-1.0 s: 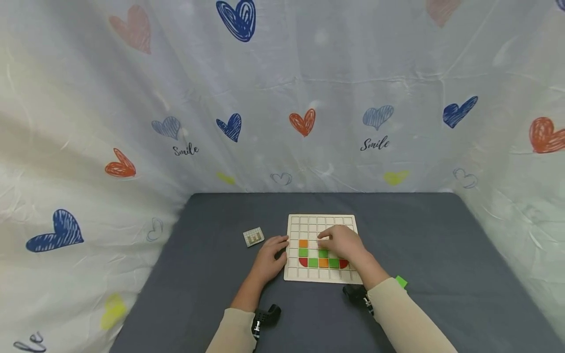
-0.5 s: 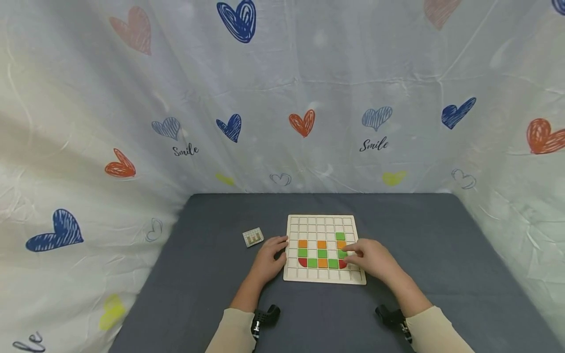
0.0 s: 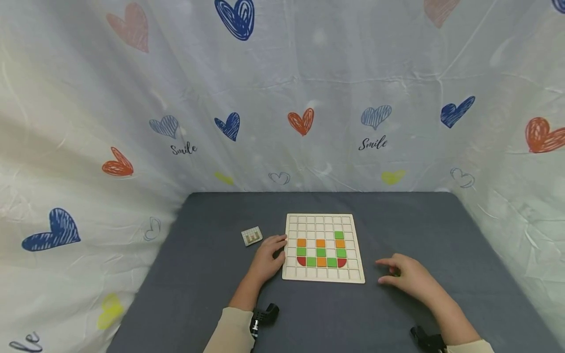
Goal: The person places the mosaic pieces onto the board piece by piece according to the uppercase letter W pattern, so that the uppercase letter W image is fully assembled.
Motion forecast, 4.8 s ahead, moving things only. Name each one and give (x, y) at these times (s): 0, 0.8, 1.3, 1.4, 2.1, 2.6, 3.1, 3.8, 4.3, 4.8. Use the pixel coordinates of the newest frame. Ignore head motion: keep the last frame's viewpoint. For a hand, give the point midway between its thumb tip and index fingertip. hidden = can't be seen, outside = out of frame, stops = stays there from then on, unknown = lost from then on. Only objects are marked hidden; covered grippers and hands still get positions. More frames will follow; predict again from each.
green square mosaic tile: hidden (398, 281) (398, 278) (397, 274) (371, 253) (349, 244) (326, 236) (303, 233) stops
right hand: (374, 273) (398, 286) (399, 281) (398, 278) (374, 257) (352, 247) (329, 239) (303, 234) stops

